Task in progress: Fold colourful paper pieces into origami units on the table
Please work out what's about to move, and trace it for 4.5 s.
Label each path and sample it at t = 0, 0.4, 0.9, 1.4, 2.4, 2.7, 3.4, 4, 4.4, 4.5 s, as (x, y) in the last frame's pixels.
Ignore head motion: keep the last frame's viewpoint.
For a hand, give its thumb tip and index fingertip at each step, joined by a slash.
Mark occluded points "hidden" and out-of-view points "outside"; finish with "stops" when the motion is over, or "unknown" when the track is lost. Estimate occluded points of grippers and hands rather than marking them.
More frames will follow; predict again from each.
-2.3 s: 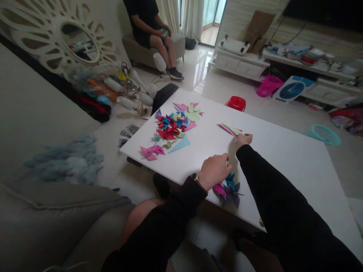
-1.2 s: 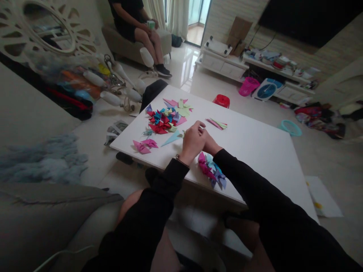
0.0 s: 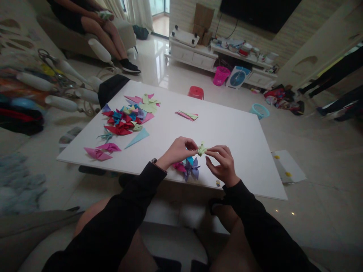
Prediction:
light green paper crane: (201, 150) (199, 153) (203, 153) (201, 153) (196, 155) stops
left hand: (198, 153)/(198, 151) (191, 153)/(195, 156) (191, 149)/(196, 145) (186, 145)/(192, 142) (187, 146)/(192, 144) (184, 146)/(189, 143) (183, 148)/(187, 145) stops
right hand: (208, 157)/(204, 155) (209, 152)/(207, 145) (208, 151)/(207, 153) (207, 152)/(205, 153) (201, 155)/(201, 154) (203, 155)/(202, 154) (204, 156)/(203, 157) stops

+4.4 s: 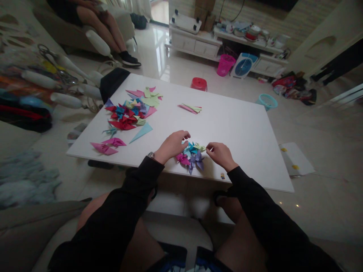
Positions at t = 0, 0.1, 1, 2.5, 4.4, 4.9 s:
red paper crane: (120, 124) (120, 124) (120, 124) (120, 124) (123, 117) (164, 138)
left hand: (186, 142)/(190, 140) (186, 142)/(190, 140) (186, 142)/(190, 141) (186, 143)/(190, 141) (128, 116)/(126, 112) (162, 134)/(162, 128)

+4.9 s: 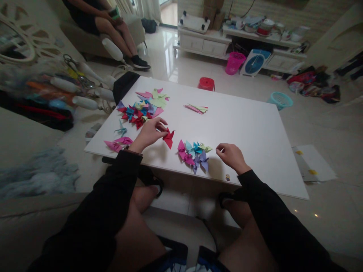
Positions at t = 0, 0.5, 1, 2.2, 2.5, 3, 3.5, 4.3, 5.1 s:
red paper crane: (168, 138) (174, 157) (177, 162) (179, 161) stops
magenta paper crane: (126, 141) (126, 141) (126, 141) (126, 141) (126, 141) (123, 141) (144, 143) (203, 147) (208, 147)
left hand: (167, 134)/(168, 128) (169, 153)/(171, 154) (171, 157)/(173, 157) (174, 156)/(175, 156) (175, 152)/(175, 153) (149, 144)/(142, 140) unknown
right hand: (218, 150)/(217, 151) (218, 150)/(217, 152) (218, 150)/(217, 152) (218, 150)/(217, 152) (218, 150)/(217, 152) (219, 150)/(218, 152) (219, 150)/(218, 152) (211, 148)/(207, 145) (210, 149)/(208, 151)

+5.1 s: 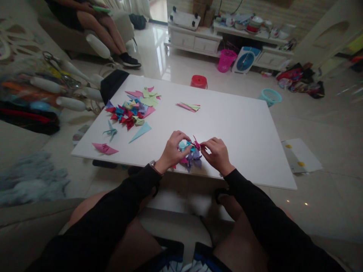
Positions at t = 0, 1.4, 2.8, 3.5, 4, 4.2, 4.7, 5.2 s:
magenta paper crane: (196, 144) (197, 143) (196, 150) (198, 154) (197, 149) (198, 149) (211, 145) (209, 153)
left hand: (190, 145)/(190, 142) (193, 150)/(193, 149) (198, 155)/(195, 150) (198, 155)/(196, 152) (198, 153)/(194, 150) (197, 154)/(193, 148) (189, 149)/(188, 139) (182, 144)/(183, 137)
right hand: (202, 147)/(200, 148) (198, 148)/(199, 150) (202, 148)/(197, 143) (200, 151)/(196, 148) (207, 147)/(199, 142) (210, 145)/(203, 141) (211, 144)/(211, 145) (209, 152)/(209, 153)

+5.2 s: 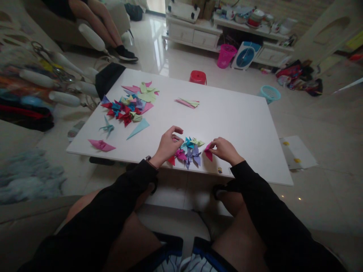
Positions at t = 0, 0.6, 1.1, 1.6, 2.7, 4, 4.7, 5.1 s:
light blue folded paper dart: (139, 128) (139, 128) (139, 128) hidden (200, 136) (200, 137) (203, 139) (206, 136)
left hand: (181, 141)/(182, 134) (180, 140)/(182, 133) (171, 135)/(171, 130) unknown
right hand: (208, 149)/(209, 150) (208, 150)/(207, 148) (210, 149)/(208, 147) (211, 149)/(210, 147) (202, 144)/(203, 132) (195, 188)/(189, 185) (210, 140)/(205, 146) (209, 141)/(208, 144)

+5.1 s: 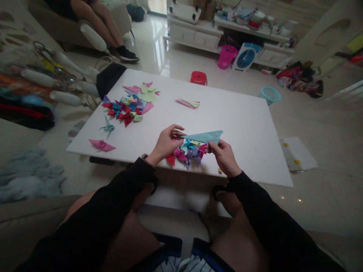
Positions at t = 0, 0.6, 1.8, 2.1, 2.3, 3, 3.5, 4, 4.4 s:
light blue folded paper dart: (206, 137) (206, 129) (188, 102) stops
pink paper crane: (102, 145) (102, 145) (102, 145) (102, 145) (97, 145) (200, 133) (223, 143) (217, 144) (212, 144)
left hand: (186, 140)/(185, 132) (183, 133)/(179, 126) (170, 115)/(173, 110) (167, 113)/(169, 108) (163, 112)/(164, 106) (175, 118)/(177, 113) (220, 147)/(226, 137) (222, 149)/(221, 145) (217, 150)/(215, 142)
right hand: (209, 142)/(208, 145) (212, 131)/(214, 133) unknown

